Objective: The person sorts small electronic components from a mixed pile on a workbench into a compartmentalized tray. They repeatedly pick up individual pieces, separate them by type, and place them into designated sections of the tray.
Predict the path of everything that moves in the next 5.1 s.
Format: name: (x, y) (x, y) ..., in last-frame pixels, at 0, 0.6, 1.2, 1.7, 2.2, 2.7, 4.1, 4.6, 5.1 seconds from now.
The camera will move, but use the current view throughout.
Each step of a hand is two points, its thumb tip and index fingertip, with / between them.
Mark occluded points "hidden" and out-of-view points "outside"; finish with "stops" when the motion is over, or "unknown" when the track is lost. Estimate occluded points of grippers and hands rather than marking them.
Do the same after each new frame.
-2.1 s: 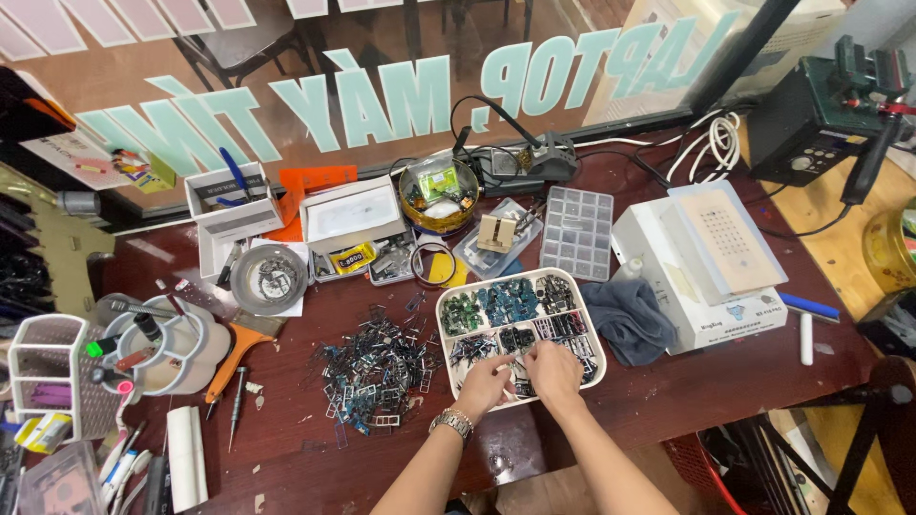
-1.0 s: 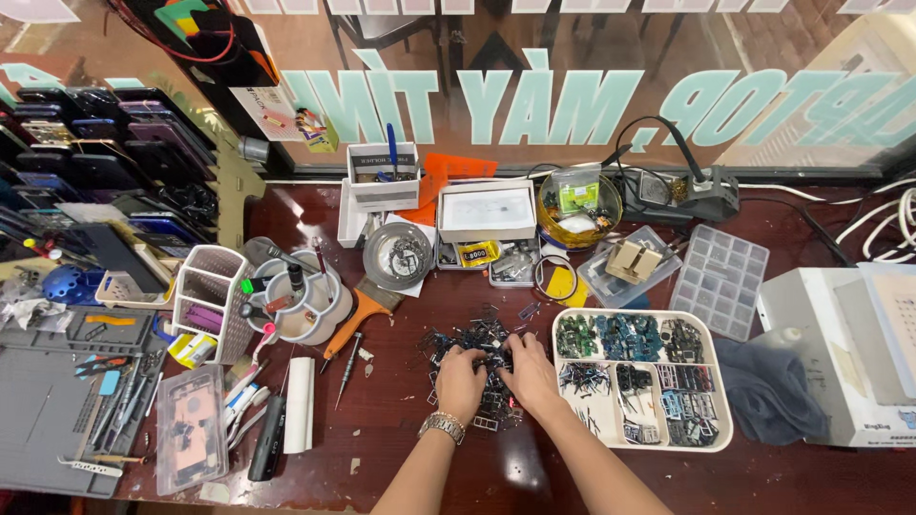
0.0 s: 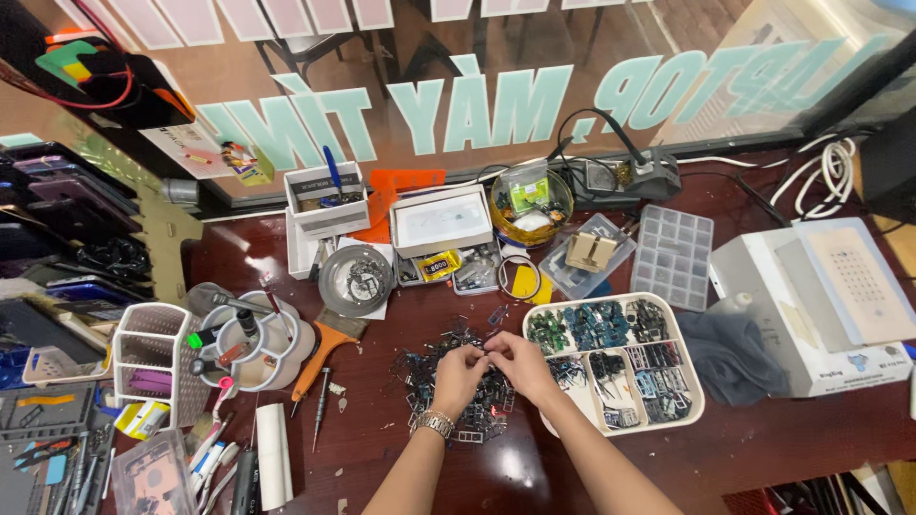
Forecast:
small black flex cable: (484, 352) (600, 393) (548, 379) hidden hidden hidden hidden hidden hidden
left hand: (486, 359)/(482, 359) (595, 400)/(598, 395) (541, 383)/(539, 380) (467, 410)/(459, 393) (458, 392)/(449, 384) (458, 387)/(456, 371) (483, 367)/(486, 362) (490, 373)/(491, 369) (492, 378)/(494, 373)
right hand: (492, 356)/(492, 348) (611, 403)/(610, 398) (562, 381)/(560, 375) (496, 387)/(500, 360) (500, 378)/(503, 372) (479, 386)/(481, 364) (498, 363)/(495, 364) (504, 364)/(499, 369) (504, 367)/(503, 368)

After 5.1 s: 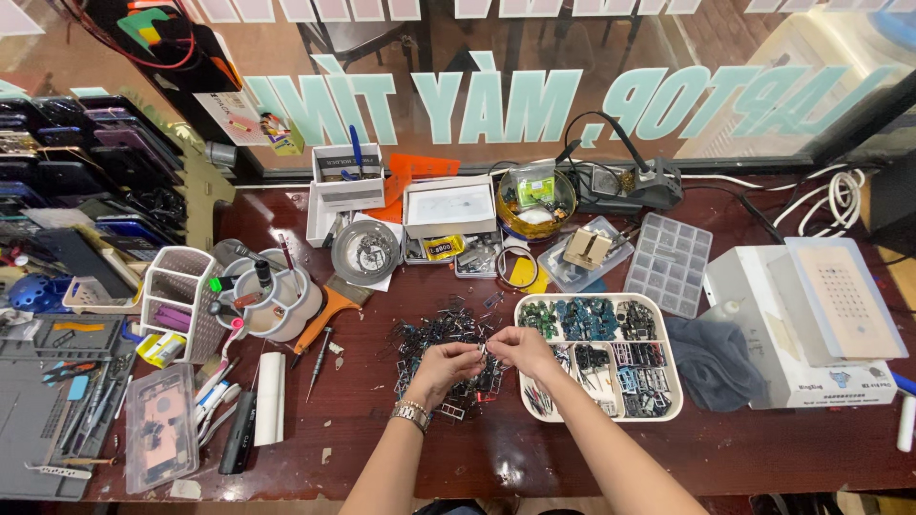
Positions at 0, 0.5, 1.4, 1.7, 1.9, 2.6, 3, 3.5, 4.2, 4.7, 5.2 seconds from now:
thin dark component strip: (484, 348) (535, 352) hidden hidden hidden hidden hidden hidden hidden hidden hidden
small dark metal component: hidden hidden hidden hidden hidden hidden hidden (473, 331) (486, 346) (543, 350) (538, 346)
left hand: (476, 353)/(480, 350) (536, 351)/(535, 349) (442, 340)/(441, 338) (434, 357)/(433, 348) (430, 359)/(428, 352) (440, 358)/(438, 350) (442, 343)/(440, 337) (464, 327)/(471, 328) (470, 342)/(483, 340) (536, 343)/(542, 346) (523, 340)/(519, 341)
right hand: (490, 345)/(489, 347) (542, 345)/(539, 346) (491, 351)/(492, 342) (469, 355)/(469, 342) (461, 361)/(461, 344) (458, 360)/(458, 348) (466, 349)/(470, 346) (486, 326)/(480, 328) (495, 352)/(494, 345) (553, 352)/(549, 347) (552, 349)/(550, 344)

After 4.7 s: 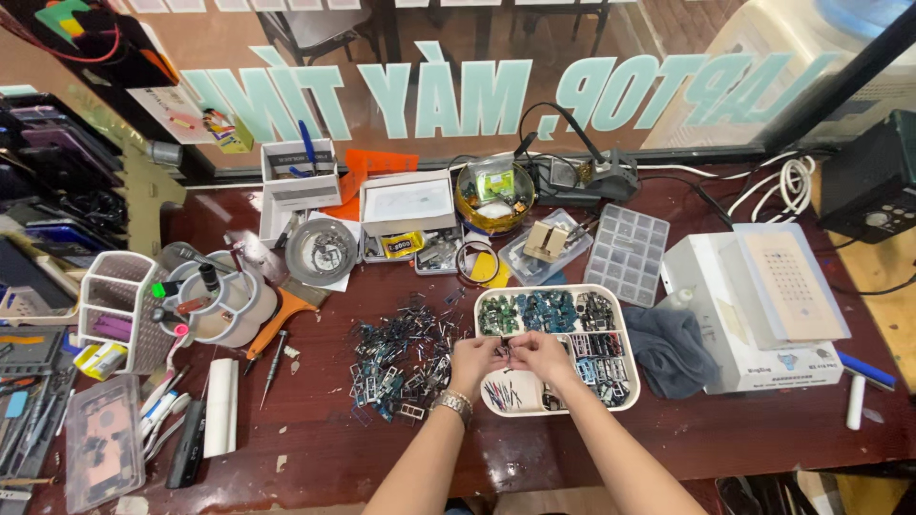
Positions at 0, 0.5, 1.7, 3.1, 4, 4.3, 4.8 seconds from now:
small dark SIM tray: hidden hidden (433, 355) (448, 345) (499, 348) (550, 348) (578, 354)
left hand: (496, 340)/(503, 343) (481, 339)/(478, 339) (424, 358)/(425, 354) (417, 378)/(414, 368) (493, 354)/(492, 349) (517, 359)/(519, 359) (577, 361)/(572, 358)
right hand: (514, 349)/(511, 344) (510, 346)/(508, 341) (437, 357)/(438, 353) (448, 351)/(448, 343) (511, 351)/(509, 345) (561, 354)/(555, 348) (585, 356)/(580, 357)

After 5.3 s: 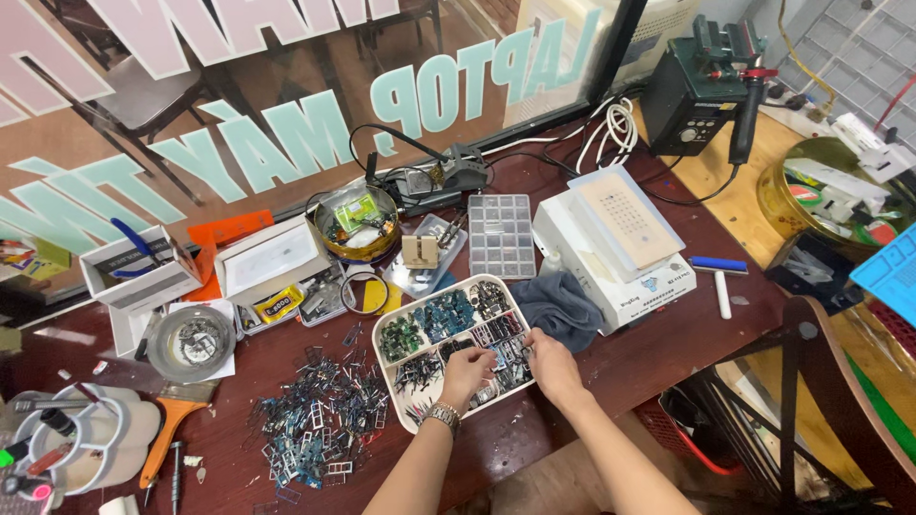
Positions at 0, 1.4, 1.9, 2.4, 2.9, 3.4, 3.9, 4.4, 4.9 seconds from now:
blue SIM tray: hidden hidden hidden (340, 412) (336, 411) (329, 413) (363, 371) (450, 310) (457, 300)
left hand: (491, 355)/(496, 357) (294, 441)/(293, 436) (303, 447)/(297, 446) (317, 443)/(306, 438) (309, 421)/(309, 421) (310, 413)/(316, 404) (351, 375)/(349, 368) (436, 326)/(433, 313) (441, 321)/(431, 310)
right hand: (535, 354)/(533, 346) (330, 437)/(332, 425) (333, 418)/(340, 414) (341, 407)/(341, 402) (339, 409)/(338, 406) (336, 410)/(336, 406) (367, 377)/(367, 374) (457, 308)/(459, 304) (462, 301)/(464, 294)

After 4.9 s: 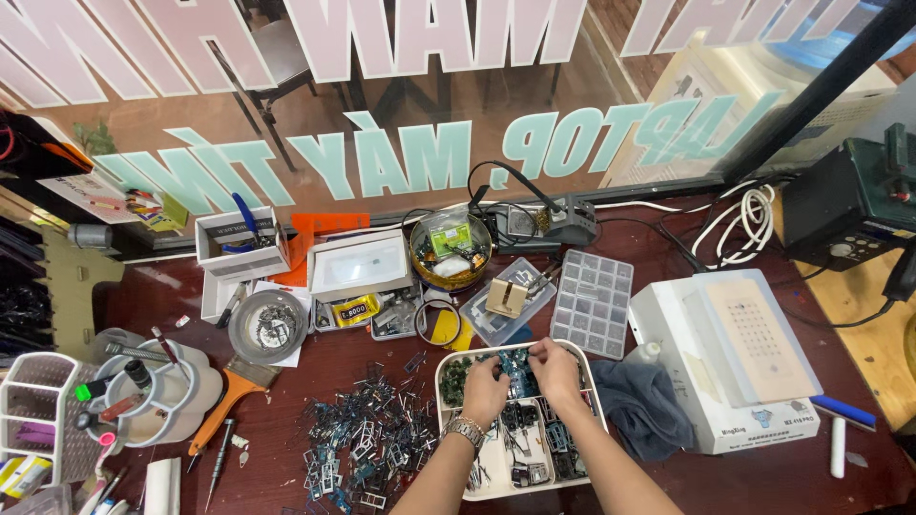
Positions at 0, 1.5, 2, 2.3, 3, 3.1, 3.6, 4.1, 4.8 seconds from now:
silver SIM tray: hidden (368, 434) (380, 416) (389, 405) (394, 412) (398, 412) (437, 415) (548, 431) (577, 426)
left hand: (504, 376)/(496, 359) (363, 449)/(355, 440) (374, 430)/(376, 429) (369, 428)/(372, 420) (387, 420)/(390, 412) (390, 420)/(393, 411) (433, 416)/(432, 412) (523, 425)/(521, 422) (565, 434)/(563, 430)
right hand: (532, 360)/(535, 354) (399, 432)/(403, 428) (387, 425)/(387, 418) (393, 406)/(392, 408) (404, 413)/(402, 407) (411, 409)/(405, 403) (443, 415)/(443, 413) (554, 432)/(556, 424) (580, 429)/(581, 424)

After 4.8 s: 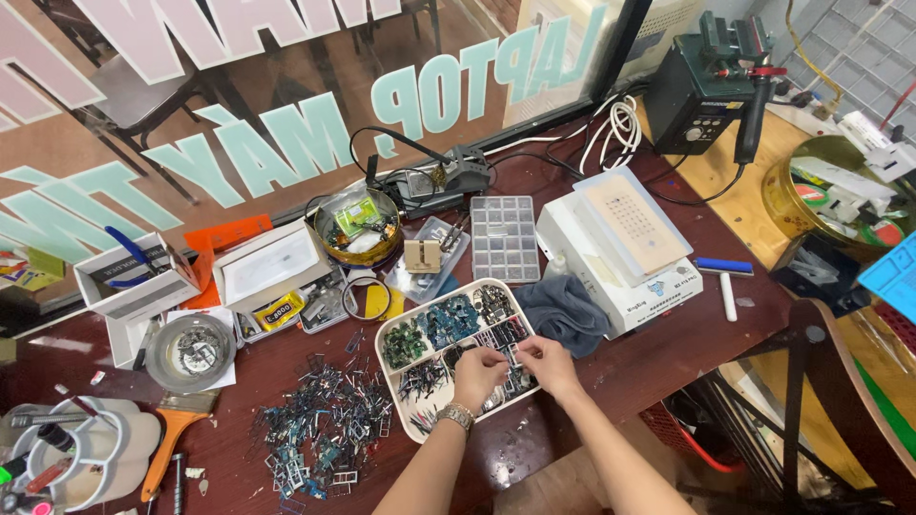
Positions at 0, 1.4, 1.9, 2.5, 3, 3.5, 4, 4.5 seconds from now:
silver SIM tray: (514, 355) (524, 347) (524, 339) hidden hidden hidden hidden hidden
left hand: (505, 365)/(504, 362) (513, 344)/(518, 353) (513, 348)/(517, 352) (503, 350)/(510, 353) (387, 374)/(394, 371) (314, 426)/(320, 420) (321, 427)/(327, 420) (332, 471)/(315, 450)
right hand: (517, 356)/(518, 352) (527, 353)/(533, 343) (526, 344)/(528, 337) (513, 343)/(516, 338) (411, 370)/(413, 367) (363, 434)/(363, 419) (349, 430)/(353, 421) (357, 412)/(362, 412)

